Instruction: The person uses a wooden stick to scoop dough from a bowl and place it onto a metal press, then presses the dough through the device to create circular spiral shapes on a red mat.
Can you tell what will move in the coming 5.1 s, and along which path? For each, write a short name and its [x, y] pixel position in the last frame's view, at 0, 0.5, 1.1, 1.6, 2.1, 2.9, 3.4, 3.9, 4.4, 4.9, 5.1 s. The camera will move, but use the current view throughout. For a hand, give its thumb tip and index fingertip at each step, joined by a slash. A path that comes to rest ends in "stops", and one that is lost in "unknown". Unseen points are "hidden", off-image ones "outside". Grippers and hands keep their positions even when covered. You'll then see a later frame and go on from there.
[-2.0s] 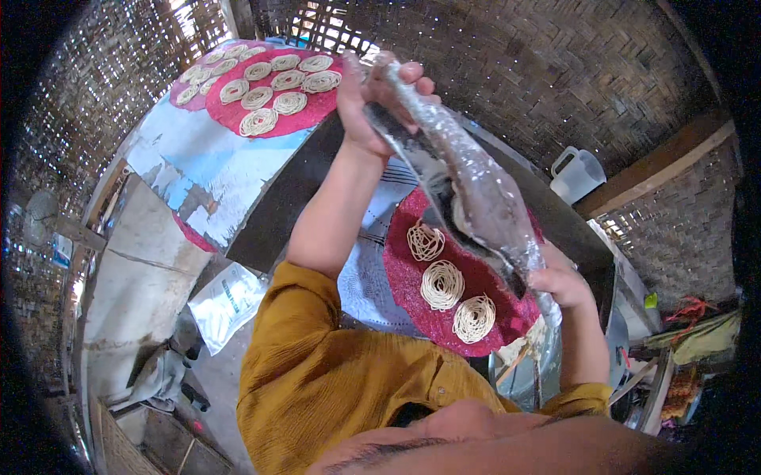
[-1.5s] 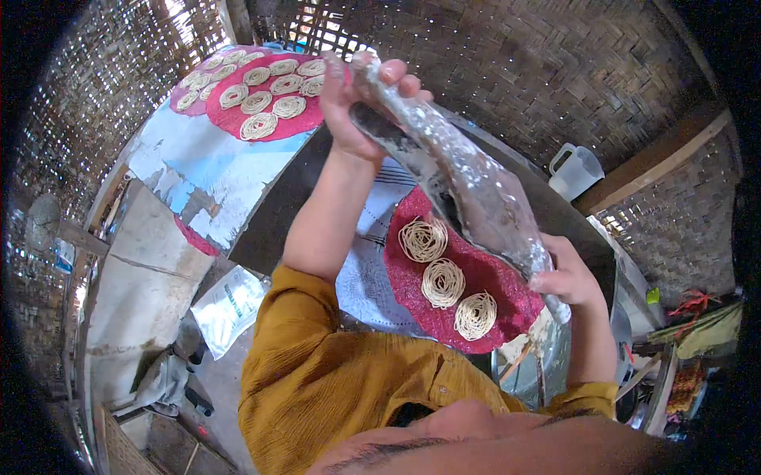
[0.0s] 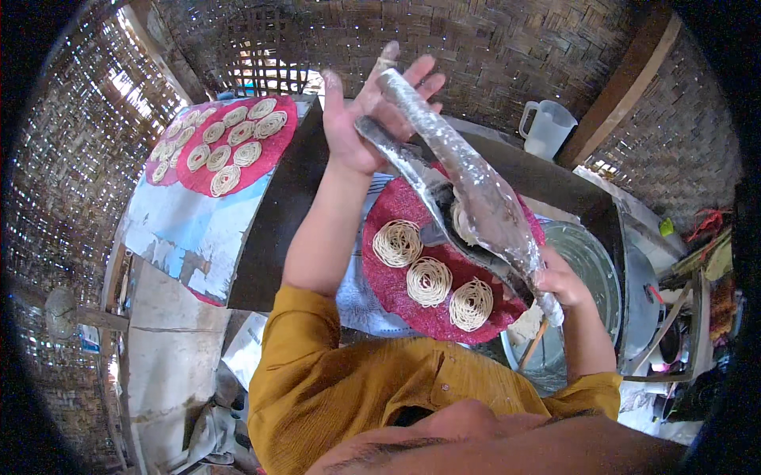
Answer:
metal dough press with long handles: [473, 208] [474, 214] [489, 213] [485, 229] [498, 227] [521, 224] [525, 248] [538, 251] [531, 249] [539, 254] [543, 253]
left hand: [336, 70]/[405, 56] [378, 103]/[410, 90] [361, 92]/[402, 75] [353, 103]/[399, 83] [478, 206]/[487, 213] [416, 78]/[474, 74] [466, 130]/[484, 122] [470, 125]/[481, 123] [455, 119]/[473, 116] [539, 239]/[546, 245] [537, 247]/[540, 256]
right hand: [540, 280]/[507, 263] [522, 255]/[506, 274] [546, 278]/[534, 265] [532, 292]/[522, 263] [539, 292]/[529, 265] [571, 283]/[542, 290] [562, 291]/[549, 307] [575, 309]/[562, 303] [564, 308]/[557, 285] [572, 316]/[562, 310] [571, 312]/[563, 303]

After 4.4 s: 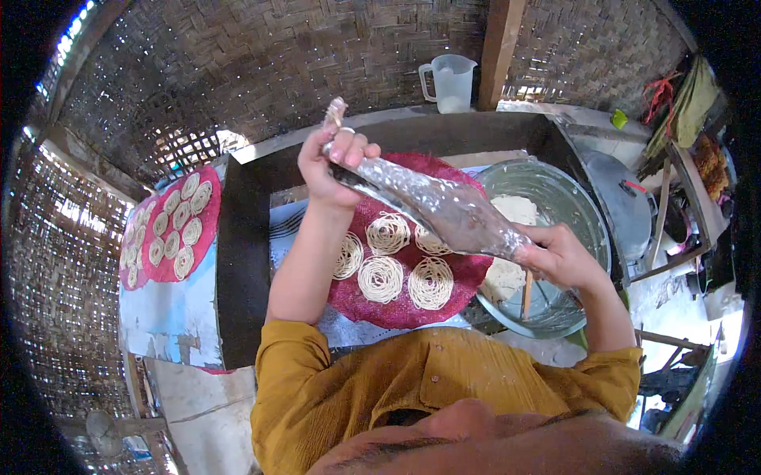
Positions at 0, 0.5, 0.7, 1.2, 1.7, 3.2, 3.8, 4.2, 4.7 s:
metal dough press with long handles: [449, 211] [474, 209] [478, 206] [512, 174] [441, 179] [363, 296] [446, 274] [420, 279] [468, 252]
round red mesh mat: [404, 241] [404, 241] [404, 241] [401, 240] [394, 243] [407, 226] stops
left hand: [324, 128]/[335, 117] [473, 193]/[485, 196] [476, 202]/[486, 209] [435, 219]/[436, 195] [446, 194]/[427, 185] [418, 319]/[430, 271] [503, 290]/[507, 236] [481, 288]/[470, 227] [499, 236]/[488, 216]
right hand: [518, 252]/[505, 231] [534, 256]/[525, 252] [532, 251]/[524, 245] [554, 229]/[541, 227] [494, 204]/[487, 208] [457, 300]/[462, 240] [508, 299]/[517, 241] [524, 217]/[518, 199] [526, 215]/[521, 191]

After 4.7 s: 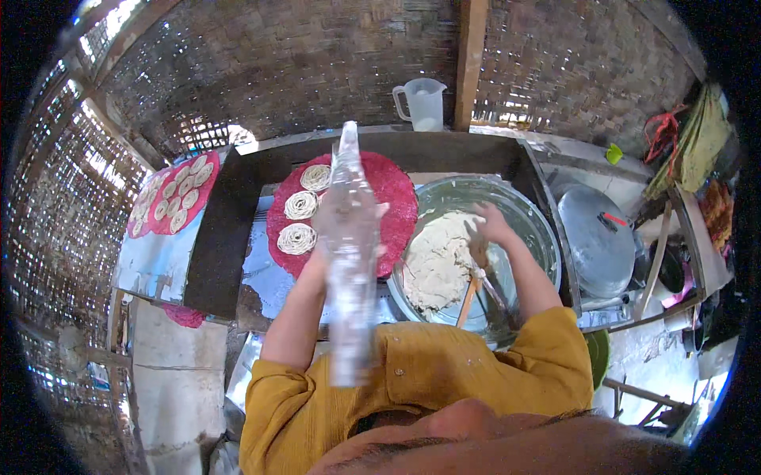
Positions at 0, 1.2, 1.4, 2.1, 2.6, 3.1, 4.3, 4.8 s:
metal dough press with long handles: [350, 232] [379, 213] [305, 193] [244, 245] [210, 276] [227, 273] [364, 235] [361, 233]
dough-coated metal spoon: [495, 294] [495, 294] [485, 290] [459, 279] [471, 247] [457, 258] [381, 247] [406, 228]
left hand: [373, 219]/[381, 208] [420, 231]/[423, 182] [265, 207]/[267, 170] [168, 271]/[180, 228] [153, 306]/[158, 268] [173, 293]/[174, 258] [370, 233]/[362, 211] [364, 231]/[356, 215]
right hand: [474, 231]/[473, 207] [563, 226]/[576, 205] [474, 270]/[481, 244] [482, 291]/[481, 285] [479, 256]/[483, 253] [462, 269]/[463, 263] [431, 250]/[418, 234] [467, 223]/[469, 212]

